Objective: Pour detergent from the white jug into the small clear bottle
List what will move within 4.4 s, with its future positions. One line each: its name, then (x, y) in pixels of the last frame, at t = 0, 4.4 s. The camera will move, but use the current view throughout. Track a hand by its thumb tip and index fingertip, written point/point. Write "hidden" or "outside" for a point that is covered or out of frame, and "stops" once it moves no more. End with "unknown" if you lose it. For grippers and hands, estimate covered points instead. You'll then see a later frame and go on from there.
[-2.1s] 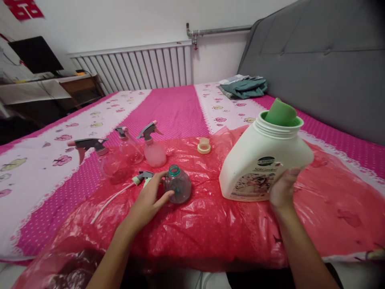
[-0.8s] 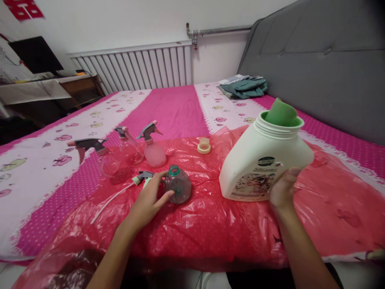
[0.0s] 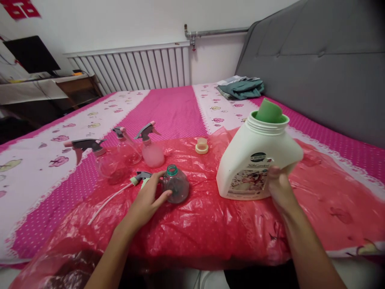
small clear bottle with green neck: (176, 185) (184, 188)
left hand: (171, 188)/(168, 175) (188, 198)/(182, 174)

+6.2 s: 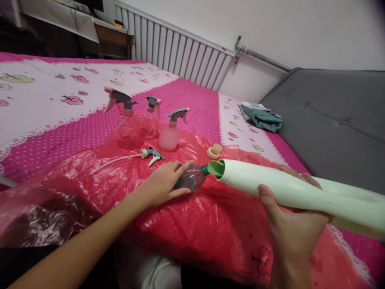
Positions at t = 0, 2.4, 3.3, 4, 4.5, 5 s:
white detergent jug with green spout: (298, 193) (304, 192) hidden hidden (305, 190) (305, 190)
right hand: (259, 183)/(283, 170) (259, 184)/(301, 166) unknown

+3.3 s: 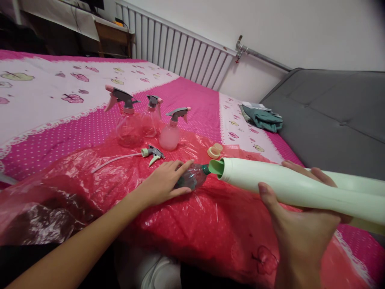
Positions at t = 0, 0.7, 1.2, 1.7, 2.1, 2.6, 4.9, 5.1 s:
white detergent jug with green spout: hidden hidden (306, 189) (306, 190) (306, 190) (306, 189) (300, 145) (278, 128)
small clear bottle with green neck: (191, 177) (191, 177) (190, 177) (191, 177) (191, 177) (191, 177) (184, 171) (184, 168)
left hand: (190, 187)/(191, 166) (190, 188)/(192, 166) (191, 187)/(192, 165) (190, 188)/(192, 165) (191, 188)/(192, 166) (190, 188)/(192, 166) (185, 179)/(182, 158) (185, 176)/(180, 154)

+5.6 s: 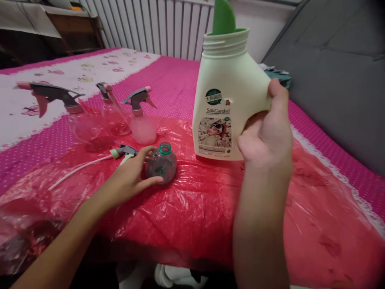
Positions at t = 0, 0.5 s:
right hand: (271, 83)/(253, 79) (266, 84)/(247, 75)

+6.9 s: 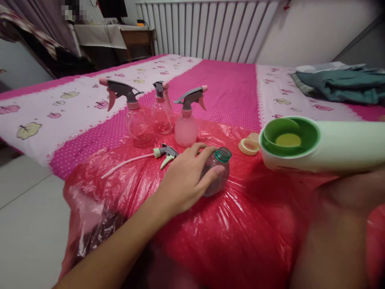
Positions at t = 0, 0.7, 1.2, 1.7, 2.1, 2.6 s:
white detergent jug with green spout: (336, 146) (328, 148) (325, 148) (326, 149) (316, 150) (318, 149)
left hand: (223, 166)/(218, 154) (218, 163)/(221, 157) (222, 164)/(221, 161) (223, 170)/(211, 160) (226, 167)/(224, 163) (227, 167)/(225, 166)
right hand: outside/(364, 129) outside/(341, 126) outside/(345, 125) outside/(345, 125) (375, 148)/(320, 129) (349, 149)/outside

